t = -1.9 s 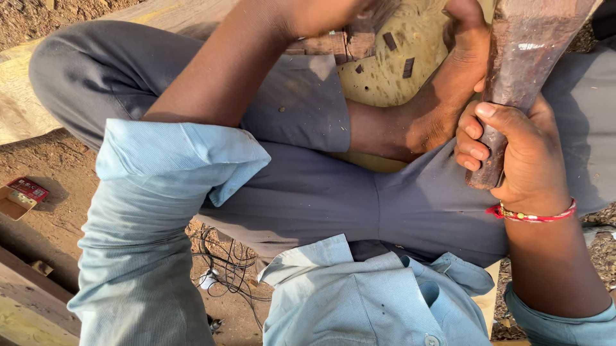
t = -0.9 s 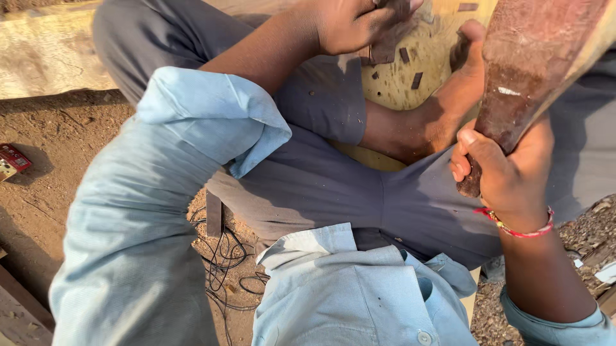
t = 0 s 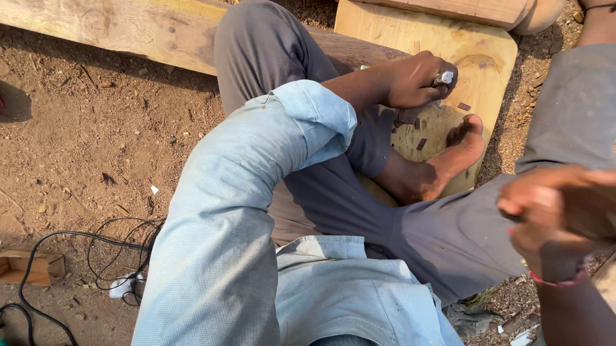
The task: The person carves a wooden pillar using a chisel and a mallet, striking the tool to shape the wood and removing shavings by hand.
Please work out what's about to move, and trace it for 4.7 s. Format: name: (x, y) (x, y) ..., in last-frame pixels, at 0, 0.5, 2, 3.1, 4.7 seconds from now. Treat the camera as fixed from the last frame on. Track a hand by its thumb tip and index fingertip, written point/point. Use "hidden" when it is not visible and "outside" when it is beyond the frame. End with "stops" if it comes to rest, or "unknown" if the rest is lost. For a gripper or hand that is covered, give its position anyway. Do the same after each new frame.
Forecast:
wooden mallet: (582, 202) (525, 105) (568, 173) (550, 111) (535, 153)
metal chisel: (443, 79) (462, 24) (460, 58) hidden hidden
left hand: (441, 98)/(438, 92) (481, 43)/(476, 44) (465, 71)/(452, 71) (494, 57)/(487, 54) unknown
right hand: (482, 186)/(488, 190) (487, 192)/(498, 183) (506, 213)/(522, 188) (514, 157)/(535, 139) (512, 167)/(524, 153)

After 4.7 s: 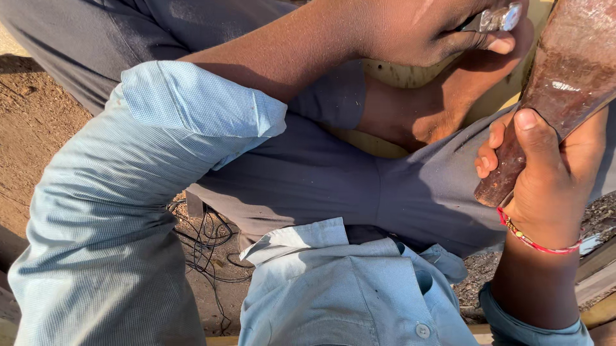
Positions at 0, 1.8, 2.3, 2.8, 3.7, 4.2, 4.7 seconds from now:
wooden mallet: (563, 86) (506, 83) (530, 79) (555, 82) (496, 32) (573, 22) outside
metal chisel: hidden outside outside (429, 9) outside (454, 32) outside
right hand: (524, 115)/(546, 85) (498, 132)/(502, 112) (507, 122)/(505, 114) (524, 145)/(540, 112) (465, 140)/(497, 111) (521, 88)/(533, 71) (575, 6)/(582, 5)

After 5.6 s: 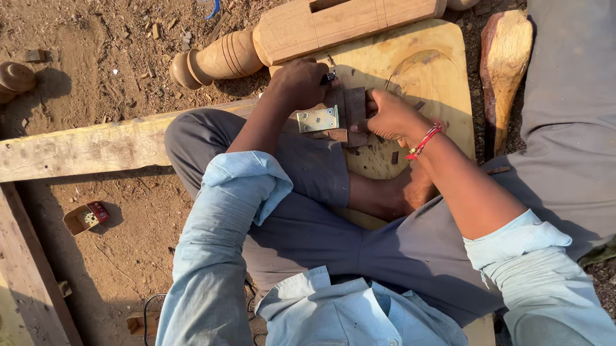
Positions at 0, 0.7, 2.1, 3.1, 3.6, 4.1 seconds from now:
wooden mallet: (503, 72) (503, 72) (503, 72) (503, 72) (496, 76) (489, 79)
metal chisel: (327, 78) (319, 85) (341, 49) (363, 72) (359, 77) (358, 84)
long wooden plank with metal bracket: (144, 142) (134, 147) (129, 135) (136, 130) (137, 145) (137, 145)
left hand: (338, 87)/(322, 84) (331, 93)/(305, 91) (354, 48)/(348, 42) (364, 80)/(371, 60) (363, 83)/(370, 78) (365, 92)/(387, 75)
right hand: (355, 133)/(359, 111) (355, 124)/(366, 93) (371, 111)/(368, 77) (380, 113)/(391, 88) (441, 95)/(448, 91) (485, 86)/(520, 64)

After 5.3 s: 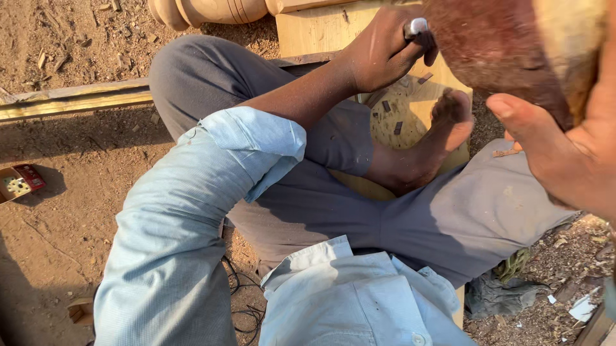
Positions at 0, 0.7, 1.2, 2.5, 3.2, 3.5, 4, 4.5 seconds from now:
wooden mallet: (520, 58) (465, 53) (461, 51) (481, 57) (568, 155) (509, 57) (542, 66) (523, 66)
metal chisel: (414, 29) hidden hidden hidden (423, 30) (410, 38) (409, 39) (412, 48)
left hand: (432, 36)/(426, 45) (437, 31)/(426, 45) (432, 43)/(432, 39) (441, 46)/(434, 44) (439, 46)/(420, 59) (432, 48)/(417, 57) (431, 51)/(416, 54) (416, 64)/(417, 47)
right hand: (479, 109)/(495, 86) (481, 96)/(509, 60) (492, 111)/(525, 72) (490, 107)/(547, 49) (464, 117)/(535, 36) (478, 125)/(548, 50) (508, 107)/(531, 95) (489, 122)/(533, 68)

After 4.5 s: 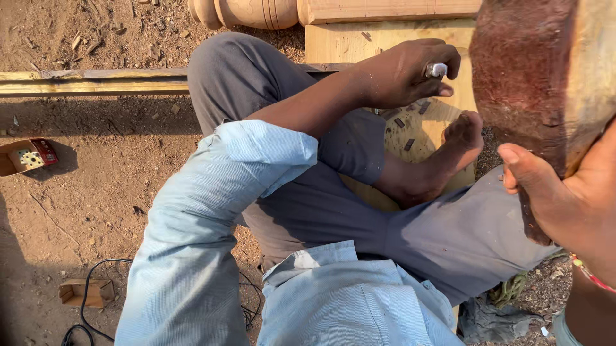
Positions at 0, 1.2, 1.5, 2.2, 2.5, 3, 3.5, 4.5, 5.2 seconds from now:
wooden mallet: (544, 96) (492, 92) (523, 100) (583, 114) (494, 89) (538, 90) (535, 98) (545, 114) (466, 96)
metal chisel: (434, 70) (431, 76) (430, 78) (426, 76) (425, 76) (434, 73) (426, 80) (417, 78) (414, 80)
left hand: (437, 85)/(440, 70) (424, 85)/(430, 74) (423, 88)/(432, 74) (418, 85)/(429, 69) (421, 85)/(426, 73) (420, 86)/(425, 73) (418, 95)/(429, 85) (424, 76)/(428, 68) (401, 81)/(398, 77)
right hand: (507, 145)/(552, 99) (479, 151)/(565, 77) (469, 151)/(549, 75) (544, 158)/(577, 135) (501, 157)/(563, 101) (505, 149)/(535, 122) (499, 144)/(544, 110) (508, 146)/(564, 94) (455, 142)/(520, 89)

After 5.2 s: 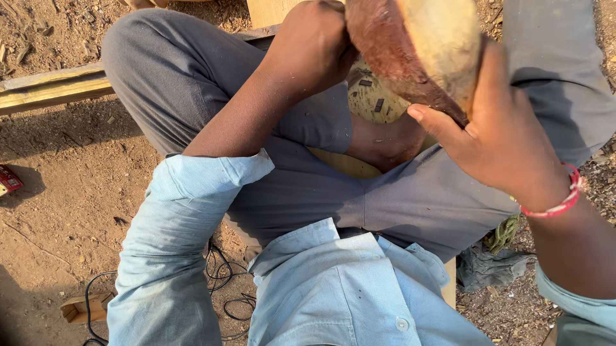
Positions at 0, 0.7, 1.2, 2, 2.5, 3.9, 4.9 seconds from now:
wooden mallet: (419, 56) (450, 67) (438, 65) (396, 67) (394, 65) (450, 42) (423, 50)
metal chisel: (367, 44) (366, 47) (360, 60) hidden hidden (366, 33) (367, 45)
left hand: (356, 48)/(353, 43) (357, 52)/(360, 40) (355, 62)/(360, 43) (349, 54)/(351, 43) (356, 52)/(354, 44) (358, 46)/(360, 35) (361, 44)/(364, 33)
right hand: (415, 109)/(474, 38) (424, 132)/(502, 58) (430, 130)/(485, 60) (404, 129)/(467, 55) (405, 120)/(461, 52) (414, 110)/(450, 65) (413, 107)/(463, 49)

